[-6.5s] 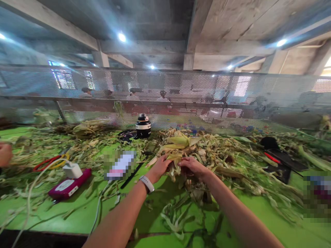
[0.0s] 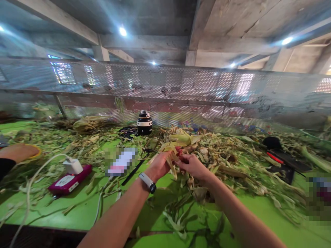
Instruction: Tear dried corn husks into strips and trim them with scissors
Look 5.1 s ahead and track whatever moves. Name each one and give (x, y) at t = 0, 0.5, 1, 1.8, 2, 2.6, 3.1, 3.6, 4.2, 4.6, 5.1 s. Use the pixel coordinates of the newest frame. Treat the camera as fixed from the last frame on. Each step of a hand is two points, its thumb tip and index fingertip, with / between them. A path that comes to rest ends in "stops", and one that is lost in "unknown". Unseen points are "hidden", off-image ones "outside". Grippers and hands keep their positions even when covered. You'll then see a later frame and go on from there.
yellow-green corn husk: (172, 158) (170, 160) (170, 155) (170, 146) (171, 144) (174, 142) (150, 141) (154, 142) stops
pale tan husk strip: hidden hidden hidden hidden hidden hidden (171, 166) (176, 154) (176, 168) (176, 170) (208, 132)
right hand: (173, 164)/(175, 166) (168, 167)/(173, 171) (170, 161)/(171, 169) (173, 161)/(178, 169) (173, 161)/(180, 169) (172, 160)/(180, 169) (174, 165)/(179, 168) (181, 158)/(182, 162) (186, 164)/(187, 162) (181, 171)/(181, 174) (202, 139)/(204, 145)

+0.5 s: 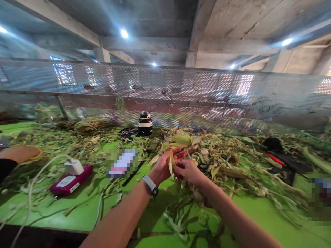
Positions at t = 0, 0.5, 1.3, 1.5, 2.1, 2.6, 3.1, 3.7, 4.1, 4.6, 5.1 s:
yellow-green corn husk: (171, 161) (170, 157) (170, 147) (172, 145) (175, 143) (150, 142) (154, 143) (156, 144) (156, 145) (156, 143) (160, 145)
pale tan husk strip: hidden hidden hidden hidden hidden (172, 167) (177, 155) (176, 169) (176, 171) (209, 133) hidden
right hand: (169, 168)/(174, 172) (171, 162)/(172, 170) (174, 163)/(178, 170) (174, 162)/(181, 170) (173, 161)/(180, 170) (175, 166)/(180, 169) (181, 159)/(183, 163) (187, 165)/(188, 163) (181, 172)/(182, 175) (203, 140)/(205, 146) (184, 155)/(188, 161)

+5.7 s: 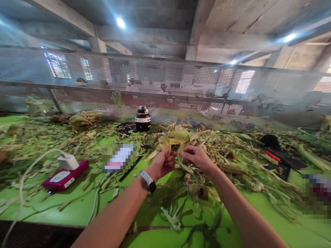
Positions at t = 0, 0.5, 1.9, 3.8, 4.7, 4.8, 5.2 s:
yellow-green corn husk: (165, 143) (170, 146) (169, 145) (150, 141) (173, 154) (173, 149) (177, 148)
left hand: (171, 147)/(173, 153) (177, 153)/(176, 155) (181, 147)/(178, 153) (162, 140)/(158, 144) (177, 154)/(175, 155) unknown
right hand: (179, 153)/(183, 157) (184, 157)/(187, 159) (183, 147)/(183, 154) (196, 139)/(195, 145) (173, 158)/(176, 161) (174, 157)/(178, 160) (177, 156)/(183, 159)

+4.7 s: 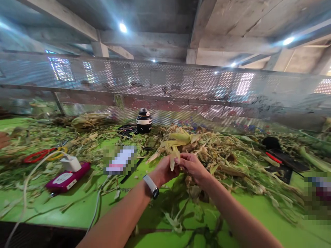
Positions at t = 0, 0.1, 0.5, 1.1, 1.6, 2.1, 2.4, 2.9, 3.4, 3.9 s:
yellow-green corn husk: (174, 156) (174, 151) (178, 149) (179, 149) (186, 158) (185, 160) (186, 161) (178, 167) (182, 169) (183, 165)
right hand: (174, 159)/(177, 163) (175, 159)/(179, 162) (178, 157)/(184, 160) (180, 158)/(182, 153) (187, 146)/(187, 151) (192, 143)/(194, 145) (193, 145)/(194, 143) (182, 176)/(169, 159) (187, 166)/(192, 175) (192, 164)/(197, 169)

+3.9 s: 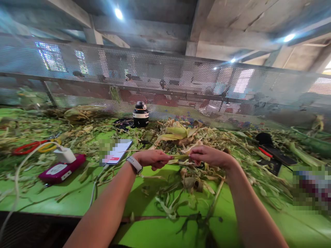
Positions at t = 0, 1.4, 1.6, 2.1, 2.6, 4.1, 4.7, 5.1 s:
yellow-green corn husk: (179, 158) (180, 136) (186, 137) (187, 140) (171, 134) (177, 149) stops
left hand: (175, 156)/(161, 161) (180, 146)/(179, 146) (181, 150)/(179, 150) (179, 149)/(175, 153) (167, 139)/(166, 137) (180, 151)/(178, 154) (181, 155)/(179, 157) (181, 157)/(180, 160)
right hand: (188, 156)/(193, 162) (179, 141)/(176, 146) (176, 144)/(175, 145) (177, 143)/(176, 145) (188, 169)/(181, 166) (182, 154)/(182, 158) (182, 154)/(183, 157) (182, 153)/(185, 157)

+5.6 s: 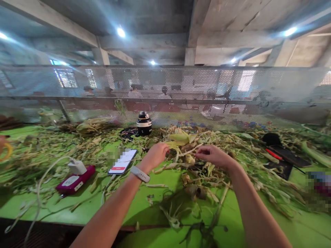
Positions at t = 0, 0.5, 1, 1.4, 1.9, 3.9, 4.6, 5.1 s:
yellow-green corn husk: (173, 148) (146, 127) (176, 142) (173, 147) hidden hidden hidden hidden
ragged dried corn husk: (195, 191) (195, 191) (195, 191) (195, 191) (204, 177) (176, 152) (175, 152) (177, 155)
left hand: (169, 149)/(169, 155) (142, 130)/(143, 135) (169, 141)/(171, 146) (166, 146)/(166, 152) (185, 165)/(184, 172) (175, 152)/(175, 155) (172, 156)/(175, 159) (174, 156)/(175, 160)
right hand: (194, 155)/(198, 159) (200, 156)/(205, 159) (180, 152)/(177, 152) (188, 158)/(187, 163) (184, 153)/(184, 157) (175, 154)/(181, 160) (173, 156)/(178, 167) (181, 154)/(180, 159)

